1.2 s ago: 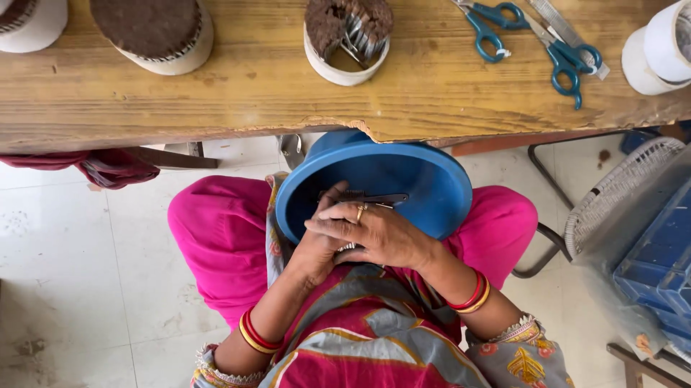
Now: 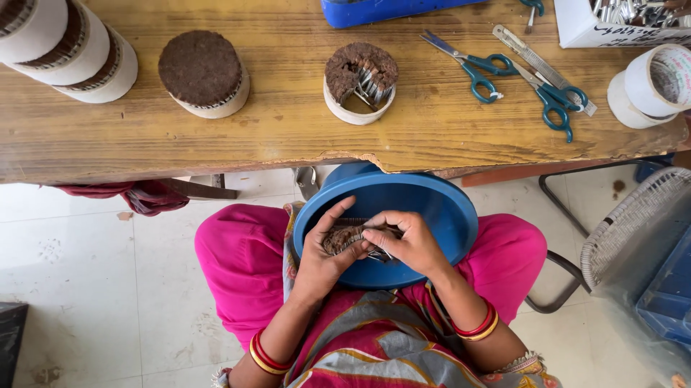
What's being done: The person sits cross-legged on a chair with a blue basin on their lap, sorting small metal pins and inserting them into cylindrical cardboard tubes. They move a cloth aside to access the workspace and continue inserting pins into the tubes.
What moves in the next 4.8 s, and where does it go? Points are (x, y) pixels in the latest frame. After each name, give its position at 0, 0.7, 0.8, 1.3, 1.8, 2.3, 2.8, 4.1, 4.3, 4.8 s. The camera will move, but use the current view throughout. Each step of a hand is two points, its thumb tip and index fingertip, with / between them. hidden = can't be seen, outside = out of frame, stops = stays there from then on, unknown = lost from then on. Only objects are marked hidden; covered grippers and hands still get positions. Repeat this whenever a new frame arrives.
bundle of brown-tipped metal pins: (343, 239) (336, 238) (335, 239) (337, 239) (336, 242) (336, 243) (318, 235) (339, 245) stops
small silver metal pin: hidden hidden hidden hidden hidden hidden hidden (386, 230) (406, 230) (401, 227)
left hand: (364, 245)/(351, 200) (357, 242)/(348, 204) (357, 241)/(348, 205) (356, 245)/(346, 199) (359, 247)/(347, 198) (359, 248)/(348, 200) (336, 236)/(335, 208) (363, 252)/(351, 204) stops

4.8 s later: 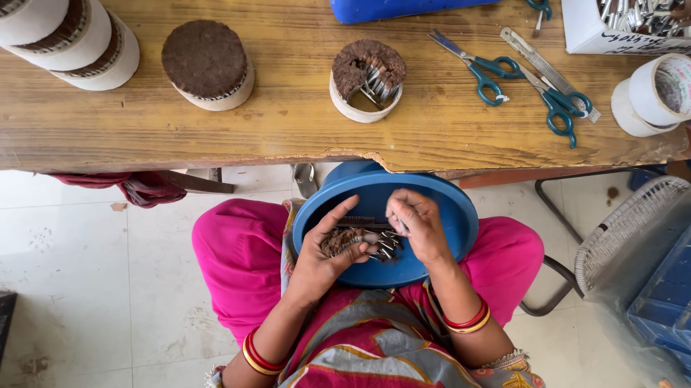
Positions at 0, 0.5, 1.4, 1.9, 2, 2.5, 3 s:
small silver metal pin: (403, 224) (389, 231) hidden hidden hidden hidden hidden
small silver metal pin: hidden hidden hidden hidden (357, 230) (376, 225) (378, 232)
left hand: (364, 248)/(354, 200) (363, 249)/(354, 199) (350, 249)/(338, 200) (358, 248)/(352, 206) (356, 244)/(353, 210) (355, 247)/(345, 205) (354, 246)/(344, 201)
right hand: (380, 216)/(375, 220) (378, 219)/(374, 226) (364, 228)/(359, 225) (366, 223)/(363, 227) (360, 231)/(356, 230) (367, 214)/(366, 219) (371, 220)/(370, 225)

